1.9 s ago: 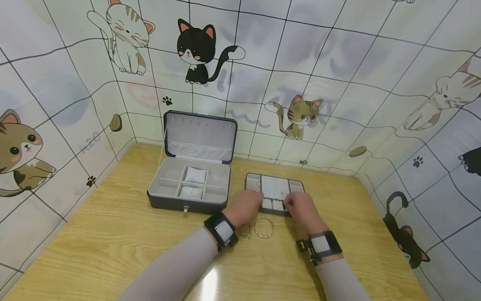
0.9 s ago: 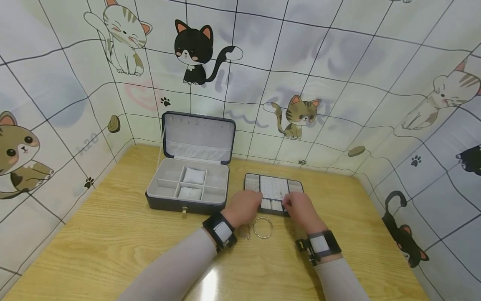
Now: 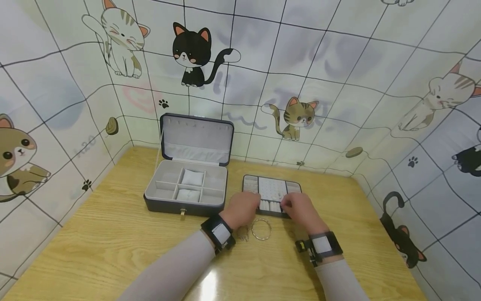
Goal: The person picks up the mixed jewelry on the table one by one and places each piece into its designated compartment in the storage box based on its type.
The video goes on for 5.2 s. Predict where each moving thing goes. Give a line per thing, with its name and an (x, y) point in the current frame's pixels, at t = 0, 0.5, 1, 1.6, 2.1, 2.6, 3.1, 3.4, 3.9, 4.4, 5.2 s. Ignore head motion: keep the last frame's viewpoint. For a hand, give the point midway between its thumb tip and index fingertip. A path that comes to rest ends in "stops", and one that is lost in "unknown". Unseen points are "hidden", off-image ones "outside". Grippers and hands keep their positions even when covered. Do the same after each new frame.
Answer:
right hand: (285, 207) (290, 213) (295, 223) (298, 231) (297, 231) (297, 233) (297, 233) (297, 232) (298, 232) (296, 231) (284, 226)

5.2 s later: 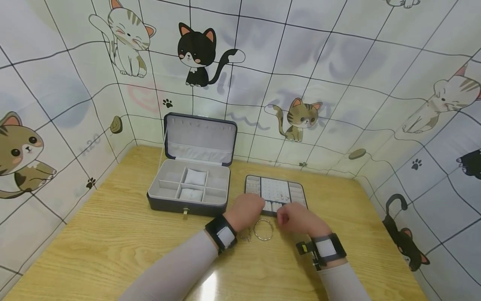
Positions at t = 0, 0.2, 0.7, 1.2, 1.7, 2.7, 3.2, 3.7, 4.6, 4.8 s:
right hand: (286, 227) (286, 224) (289, 215) (289, 209) (288, 208) stops

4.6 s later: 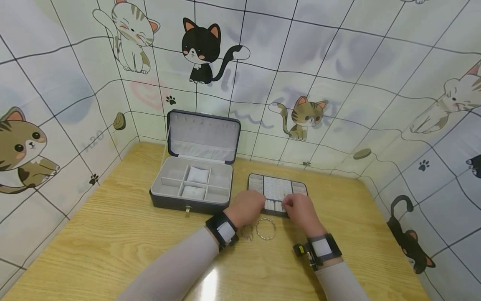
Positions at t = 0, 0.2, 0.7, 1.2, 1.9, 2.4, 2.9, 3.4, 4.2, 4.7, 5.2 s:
right hand: (287, 206) (287, 206) (287, 207) (287, 208) (286, 208) (287, 208) (287, 208) (287, 207) (283, 207) (280, 209) (278, 216)

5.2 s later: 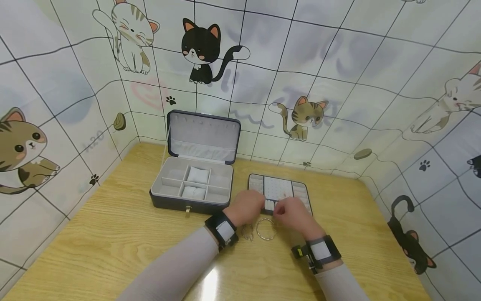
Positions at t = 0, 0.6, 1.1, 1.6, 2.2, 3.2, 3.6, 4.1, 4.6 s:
thin metal bangle: (266, 229) (266, 229) (265, 229) (267, 230) (267, 230) (268, 225) (270, 221) (273, 217) (274, 212)
left hand: (261, 210) (261, 209) (261, 209) (261, 208) (261, 210) (261, 210) (261, 209) (264, 206) (268, 198)
right hand: (278, 217) (276, 222) (275, 224) (276, 222) (276, 223) (278, 218) (279, 214) (282, 211) (284, 207)

